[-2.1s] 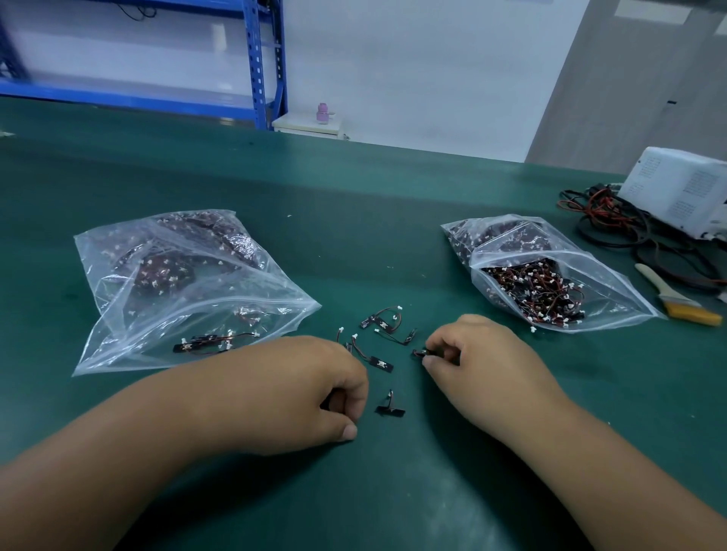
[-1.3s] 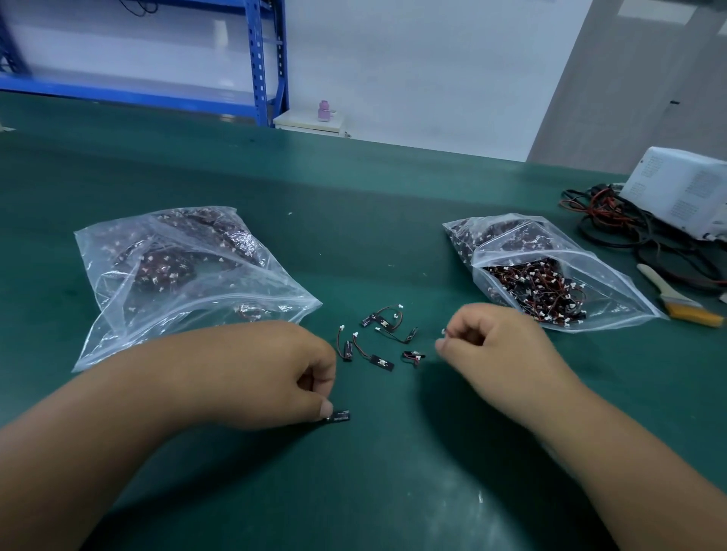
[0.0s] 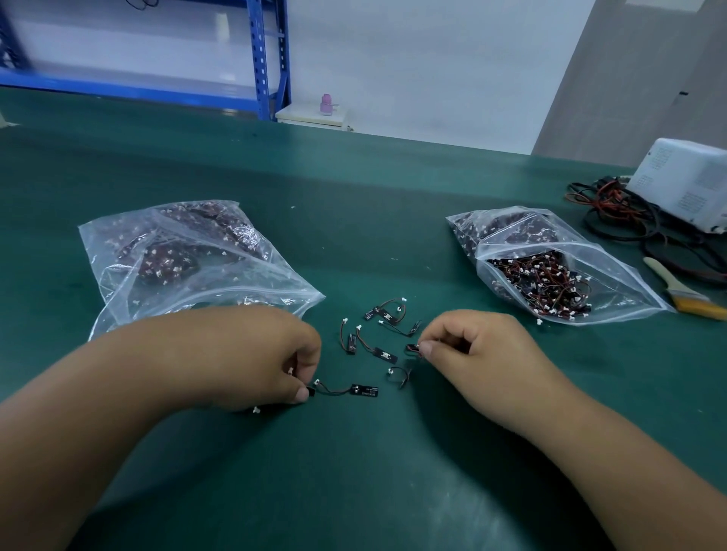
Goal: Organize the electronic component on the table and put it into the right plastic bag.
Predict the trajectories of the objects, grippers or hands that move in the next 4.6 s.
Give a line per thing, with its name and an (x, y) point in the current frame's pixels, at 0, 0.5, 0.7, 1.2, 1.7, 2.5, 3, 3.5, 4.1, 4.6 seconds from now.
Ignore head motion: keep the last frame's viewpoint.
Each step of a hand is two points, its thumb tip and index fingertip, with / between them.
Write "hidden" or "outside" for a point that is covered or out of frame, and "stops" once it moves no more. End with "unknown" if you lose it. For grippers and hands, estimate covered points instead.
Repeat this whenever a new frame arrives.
tangled bunch of wired components: (259, 408) (277, 394) (321, 401) (334, 418) (331, 403) (298, 410) (299, 400) (295, 396) (293, 397) (300, 395)
small black wired component: hidden (339, 349) (380, 358) (420, 335) (445, 388) stops
small black wired component: hidden hidden hidden (356, 407) (334, 431) (341, 440) (341, 440) (334, 456) (442, 326) (444, 347)
left hand: (315, 399)/(302, 387) (341, 353)/(332, 345) (371, 357)/(372, 350) (353, 400)/(360, 373) (347, 424)/(334, 373) (310, 378)/(317, 378) (315, 380)/(333, 373) (330, 369)/(327, 365) (290, 375)/(302, 373) (322, 426)/(293, 386)
right hand: (422, 345)/(418, 347) (423, 343)/(416, 349) (385, 359)/(392, 365) (422, 335)/(446, 360) (448, 368)/(429, 370) (449, 338)/(438, 340) (410, 369)/(404, 364) (333, 461)/(333, 449) (444, 311)/(450, 327) (441, 317)/(438, 310)

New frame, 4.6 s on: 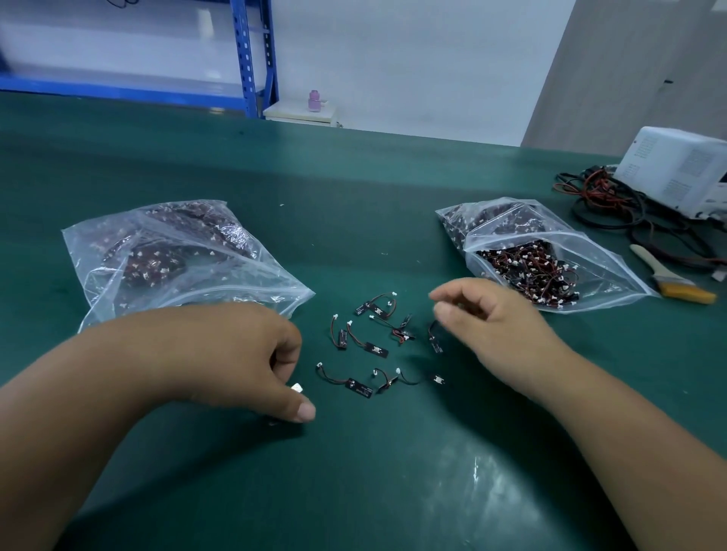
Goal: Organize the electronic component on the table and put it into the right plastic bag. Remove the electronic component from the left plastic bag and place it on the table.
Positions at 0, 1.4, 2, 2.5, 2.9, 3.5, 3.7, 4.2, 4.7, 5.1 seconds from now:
tangled bunch of wired components: (291, 392) hidden hidden hidden (312, 368) (316, 363) (324, 365) (327, 353) (322, 353) (336, 351)
left hand: (313, 422)/(284, 384) (320, 374)/(290, 365) (325, 357)/(299, 358) (337, 346)/(325, 347) (341, 397)/(319, 354) (330, 364)/(306, 360) (332, 360)/(311, 357) (330, 353)/(334, 338) (335, 358)/(324, 338) (334, 348)/(330, 341)
right hand: (430, 310)/(427, 303) (399, 323)/(430, 335) (453, 329)/(442, 333) (506, 257)/(526, 250) (517, 248)/(574, 192) (428, 296)/(446, 306) (441, 311)/(459, 316) (526, 237)/(537, 247) (447, 356)/(478, 358) (525, 256)/(529, 257)

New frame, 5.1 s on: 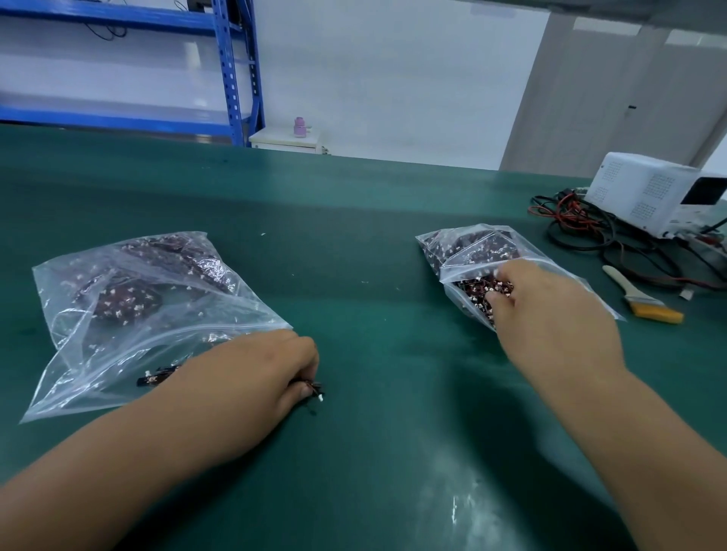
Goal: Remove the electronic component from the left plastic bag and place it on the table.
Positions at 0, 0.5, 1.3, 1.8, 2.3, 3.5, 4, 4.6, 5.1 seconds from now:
large clear zip bag of components: (150, 315) (150, 315) (150, 315) (150, 315) (150, 315) (142, 291) (140, 289) stops
tangled bunch of wired components: (312, 389) (343, 387) (321, 377) (340, 379) hidden hidden hidden hidden hidden
small black wired component: hidden hidden (381, 334) (361, 370) stops
small black wired component: hidden hidden hidden hidden (404, 338) (377, 347) stops
small black wired component: hidden hidden hidden hidden hidden (403, 365) (390, 369) stops
left hand: (310, 385)/(305, 378) (339, 390)/(348, 383) (306, 349)/(306, 357) (327, 358)/(336, 357) (332, 399)/(343, 381) (247, 342)/(232, 343) unknown
right hand: (497, 286)/(501, 287) (329, 396)/(348, 396) (395, 332)/(397, 351) (338, 390)/(335, 348) (383, 340)/(406, 360) (411, 326)/(400, 325) (398, 368)/(395, 371) (386, 353)/(406, 366) (356, 367)/(374, 384)

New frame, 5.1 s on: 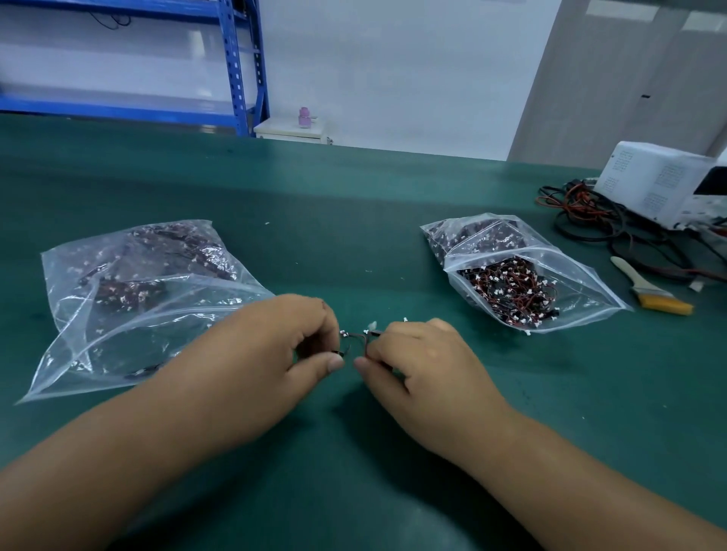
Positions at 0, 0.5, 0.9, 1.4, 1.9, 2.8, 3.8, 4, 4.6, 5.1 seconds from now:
large clear zip bag of components: (144, 298) (152, 272) (150, 269) (147, 268) (155, 272) (142, 315) stops
small black wired component: (373, 335) (401, 318) (402, 340) stops
small tangle of black wired components: hidden hidden hidden hidden hidden (303, 423) (348, 404) (350, 410) (361, 409) (361, 409)
small black wired component: hidden hidden hidden hidden hidden hidden hidden hidden (400, 381) (419, 389)
left hand: (340, 355)/(324, 354) (215, 311)/(215, 302) (215, 310)/(215, 308) (198, 306)/(200, 304) (215, 320)/(209, 327) (302, 361)/(317, 356) (347, 390)/(347, 390) (334, 391)/(331, 389) (312, 419)/(312, 410) (307, 419)/(307, 414)
right hand: (359, 352)/(377, 370) (401, 315)/(420, 346) (403, 328)/(415, 347) (429, 325)/(422, 328) (415, 330)/(413, 336) (414, 331)/(411, 339) (342, 428)/(353, 407) (370, 419)/(377, 417) (397, 380)/(397, 381) (436, 375)/(409, 366)

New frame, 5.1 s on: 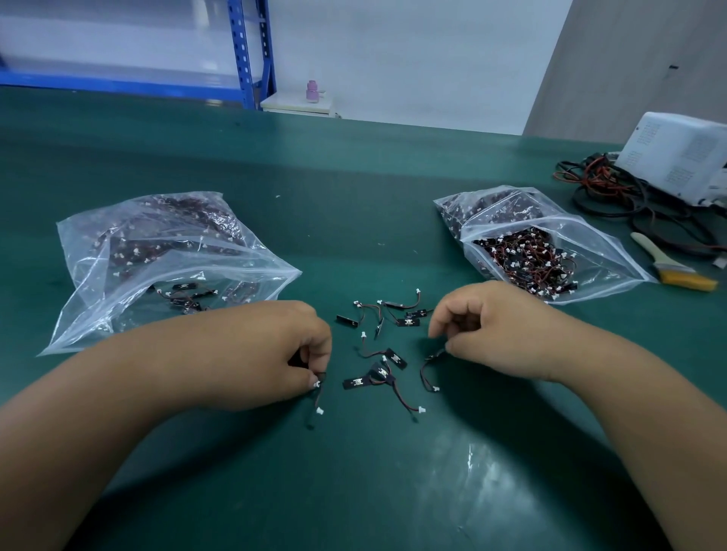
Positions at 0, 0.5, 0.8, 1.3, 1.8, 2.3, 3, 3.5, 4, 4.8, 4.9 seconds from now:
small black wired component: (317, 390) (322, 367) (328, 367) (346, 373) (338, 372) stops
small black wired component: (433, 359) (421, 366) (420, 375) (417, 374) (419, 366) stops
left hand: (323, 383)/(323, 378) (329, 362)/(320, 365) (334, 347)/(330, 348) (349, 371)/(340, 362) (302, 388)/(308, 369) (299, 374)/(311, 365) (291, 364)/(301, 368) stops
right hand: (451, 345)/(425, 335) (428, 358)/(421, 351) (436, 332)/(429, 333) (422, 374)/(425, 364) (441, 316)/(433, 313) (440, 317)/(415, 296) (451, 317)/(415, 280) (456, 323)/(418, 271) (455, 322)/(419, 274) (447, 331)/(411, 284) (442, 331)/(411, 284)

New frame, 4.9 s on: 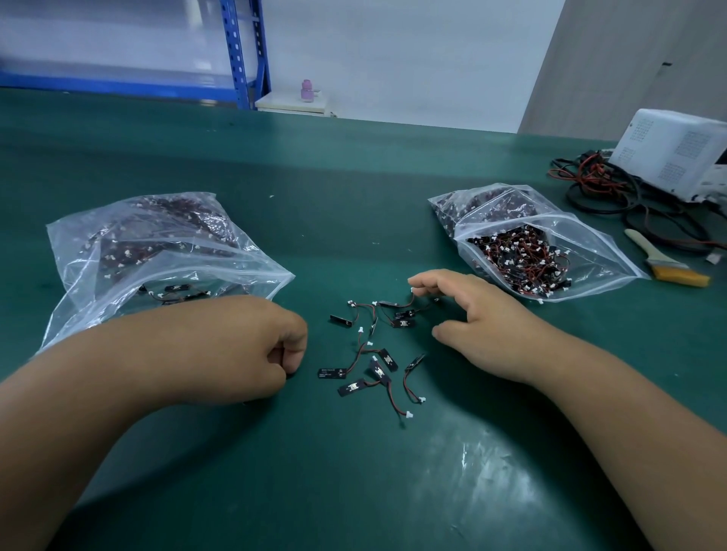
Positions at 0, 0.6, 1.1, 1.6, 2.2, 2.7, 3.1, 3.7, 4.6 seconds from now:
small black wired component: (415, 365) (417, 359) (416, 360) (460, 400) (480, 401) (480, 401) (474, 384) (441, 366) hidden
left hand: (280, 364)/(293, 369) (281, 365)/(294, 368) (280, 362)/(294, 366) (280, 365)/(295, 370) (282, 365)/(295, 368) (284, 366)/(294, 368) (282, 366)/(295, 368) (280, 366)/(294, 367) (281, 368)/(308, 368)
right hand: (436, 330)/(405, 283) (424, 347)/(401, 272) (410, 344)/(400, 276) (447, 395)/(407, 310) (418, 371)/(395, 368) (467, 347)/(483, 339) (468, 410)/(464, 380) (417, 328)/(415, 330) (356, 316)/(380, 323)

